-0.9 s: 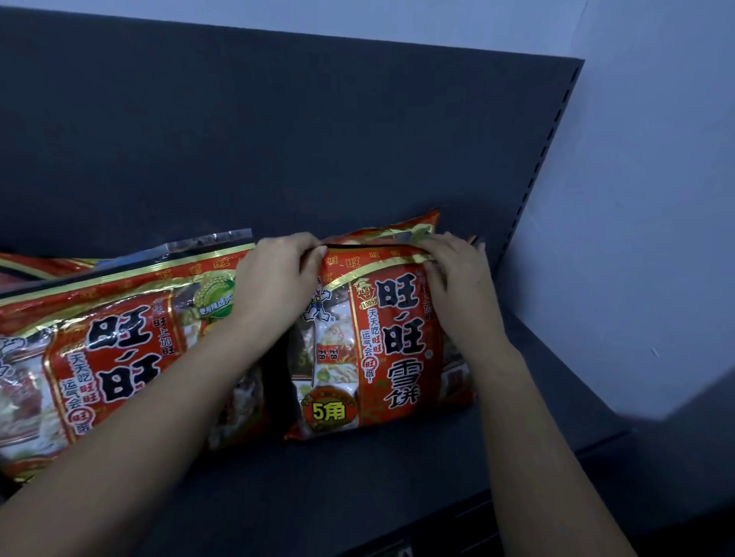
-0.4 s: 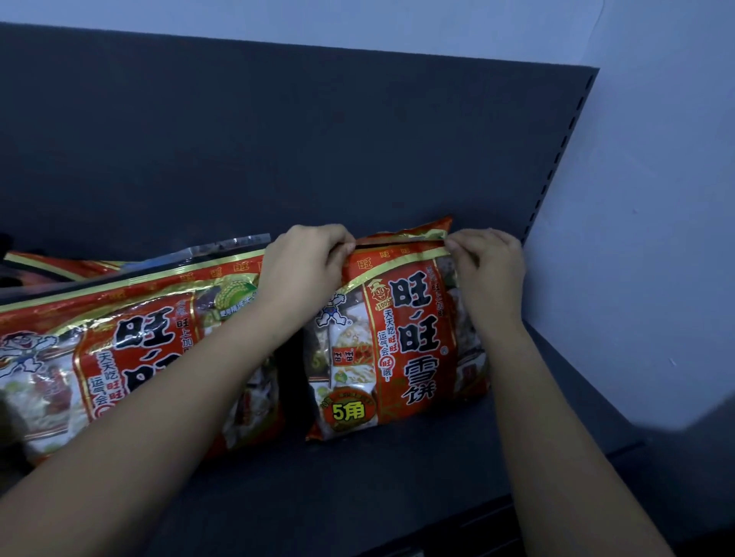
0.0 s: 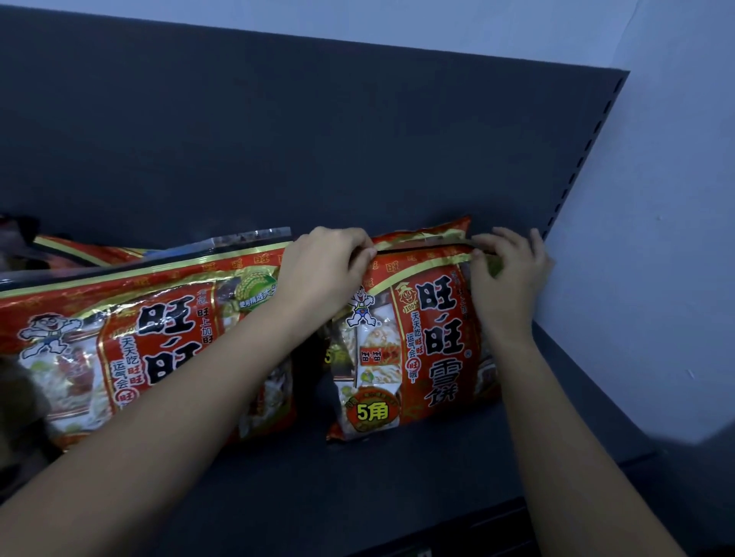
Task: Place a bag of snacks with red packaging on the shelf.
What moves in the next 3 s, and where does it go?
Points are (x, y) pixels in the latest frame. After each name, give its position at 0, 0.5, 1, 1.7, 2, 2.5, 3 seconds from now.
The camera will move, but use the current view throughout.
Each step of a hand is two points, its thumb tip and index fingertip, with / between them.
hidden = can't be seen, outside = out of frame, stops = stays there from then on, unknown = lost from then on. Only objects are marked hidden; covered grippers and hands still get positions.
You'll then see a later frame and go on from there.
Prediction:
red Want Want snow cracker bag: (420, 335) (417, 337) (414, 334) (377, 341) stops
red Want Want snow cracker bag: (149, 350) (149, 350) (149, 350) (149, 350) (149, 350) (147, 375) (163, 359)
left hand: (374, 238)/(372, 243) (352, 238)/(355, 238) (338, 274)/(331, 245) outside outside outside outside
right hand: (480, 250)/(472, 239) (404, 267)/(414, 234) (374, 255)/(374, 227) outside outside outside/(34, 281) (36, 270)/(48, 235)

